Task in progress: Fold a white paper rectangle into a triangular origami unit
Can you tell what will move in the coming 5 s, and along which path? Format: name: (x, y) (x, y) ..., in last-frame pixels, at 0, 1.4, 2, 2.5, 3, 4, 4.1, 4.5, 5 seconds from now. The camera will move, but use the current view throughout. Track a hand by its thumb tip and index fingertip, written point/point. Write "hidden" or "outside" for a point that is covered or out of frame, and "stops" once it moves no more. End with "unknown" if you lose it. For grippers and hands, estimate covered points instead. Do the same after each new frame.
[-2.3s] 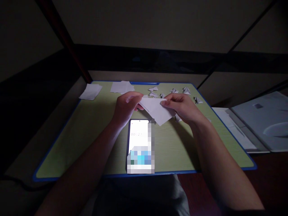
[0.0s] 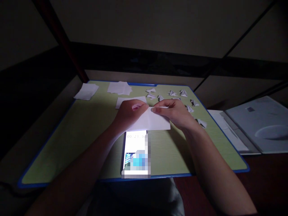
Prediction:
partly folded white paper rectangle: (153, 120) (156, 115) (158, 127) (160, 127) stops
left hand: (147, 106)/(147, 113) (149, 113)/(138, 120) (153, 122)/(148, 128) (154, 124)/(147, 130) (154, 125)/(146, 130) (153, 118)/(147, 125) (152, 117)/(148, 124) (152, 117)/(151, 123) (151, 118)/(151, 123)
right hand: (151, 111)/(153, 110) (155, 106)/(156, 105) (156, 116)/(156, 118) (159, 116)/(156, 117) (158, 116)/(157, 117) (154, 117)/(156, 119) stops

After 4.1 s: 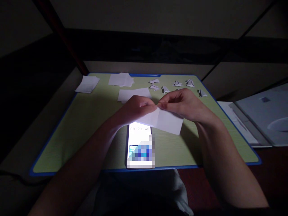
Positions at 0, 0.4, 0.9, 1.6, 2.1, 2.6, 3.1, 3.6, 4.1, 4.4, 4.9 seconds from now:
partly folded white paper rectangle: (163, 120) (163, 120) (164, 120) (166, 122) (167, 122) (165, 123) (169, 128) (168, 127) (171, 127) (169, 127) (173, 124)
left hand: (156, 108)/(152, 116) (156, 108)/(154, 114) (155, 109)/(155, 114) (156, 113)/(155, 116) (156, 112)/(155, 118) (156, 114)/(150, 120) (159, 117)/(155, 122) (157, 116)/(155, 120) (158, 116)/(154, 120) (157, 116)/(153, 120) (156, 113)/(153, 116)
right hand: (158, 108)/(160, 110) (158, 107)/(161, 109) (159, 107)/(161, 111) (160, 111)/(162, 114) (160, 112)/(162, 113) (156, 112)/(159, 115) (161, 116)/(161, 118) (161, 116)/(160, 117) (162, 115)/(162, 117) (161, 116)/(161, 117) (163, 113)/(165, 114)

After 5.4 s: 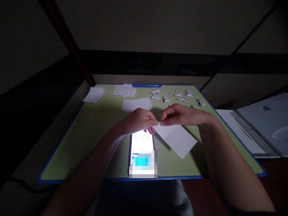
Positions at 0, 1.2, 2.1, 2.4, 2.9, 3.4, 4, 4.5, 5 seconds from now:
partly folded white paper rectangle: (175, 137) (176, 137) (173, 130) (172, 127) (174, 123) (173, 124) (172, 122) (171, 124) (169, 124)
left hand: (158, 125)/(156, 127) (159, 123)/(157, 125) (157, 120)/(157, 122) (157, 118)/(157, 121) stops
right hand: (162, 126)/(163, 127) (160, 125)/(161, 126) (159, 120)/(161, 122) (160, 119)/(161, 120) (162, 115)/(164, 116) (162, 116)/(164, 116) (162, 114)/(164, 117) (162, 116)/(163, 118) (161, 115)/(162, 119)

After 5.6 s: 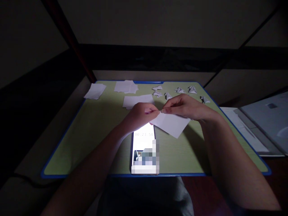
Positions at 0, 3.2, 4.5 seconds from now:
partly folded white paper rectangle: (171, 122) (164, 113) (158, 106)
right hand: (162, 112)/(164, 115) (162, 102)/(164, 104) (164, 95)/(164, 97)

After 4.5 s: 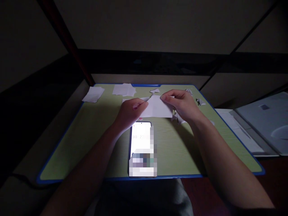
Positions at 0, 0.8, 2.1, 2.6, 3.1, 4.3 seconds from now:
left hand: (146, 105)/(145, 112) (146, 104)/(146, 109) (146, 104)/(147, 107) (146, 104)/(148, 104) (145, 104)/(146, 106) (147, 105)/(144, 109)
right hand: (161, 98)/(161, 99) (163, 95)/(163, 97) stops

